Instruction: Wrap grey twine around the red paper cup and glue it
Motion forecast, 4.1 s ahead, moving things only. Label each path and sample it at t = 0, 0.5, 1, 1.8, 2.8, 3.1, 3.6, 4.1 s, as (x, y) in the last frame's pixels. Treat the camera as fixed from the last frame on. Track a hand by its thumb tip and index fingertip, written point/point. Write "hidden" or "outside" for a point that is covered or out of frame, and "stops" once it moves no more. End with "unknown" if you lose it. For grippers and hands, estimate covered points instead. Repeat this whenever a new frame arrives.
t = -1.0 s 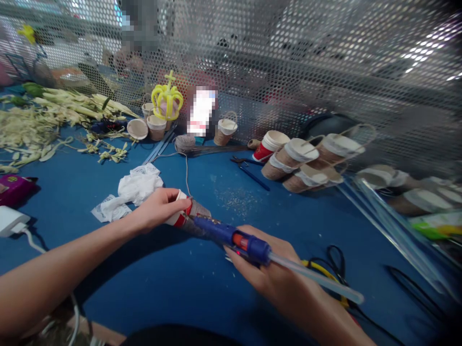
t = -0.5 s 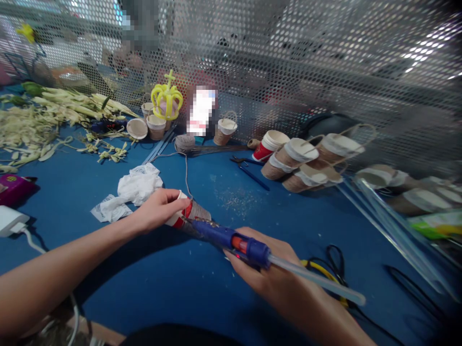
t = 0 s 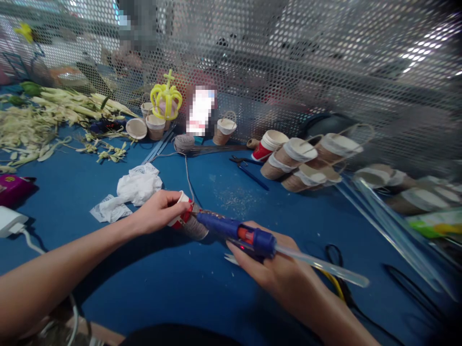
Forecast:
blue hot glue gun: (240, 235) (240, 238) (240, 238) (235, 246) (241, 236) (243, 228) (244, 230) (242, 232)
right hand: (239, 241)/(229, 247) (238, 241)/(228, 247) (239, 240)/(229, 247) (234, 250)/(232, 256) (239, 241)/(230, 248) (238, 228)/(232, 237) (238, 232)/(234, 240) (241, 241)/(233, 244)

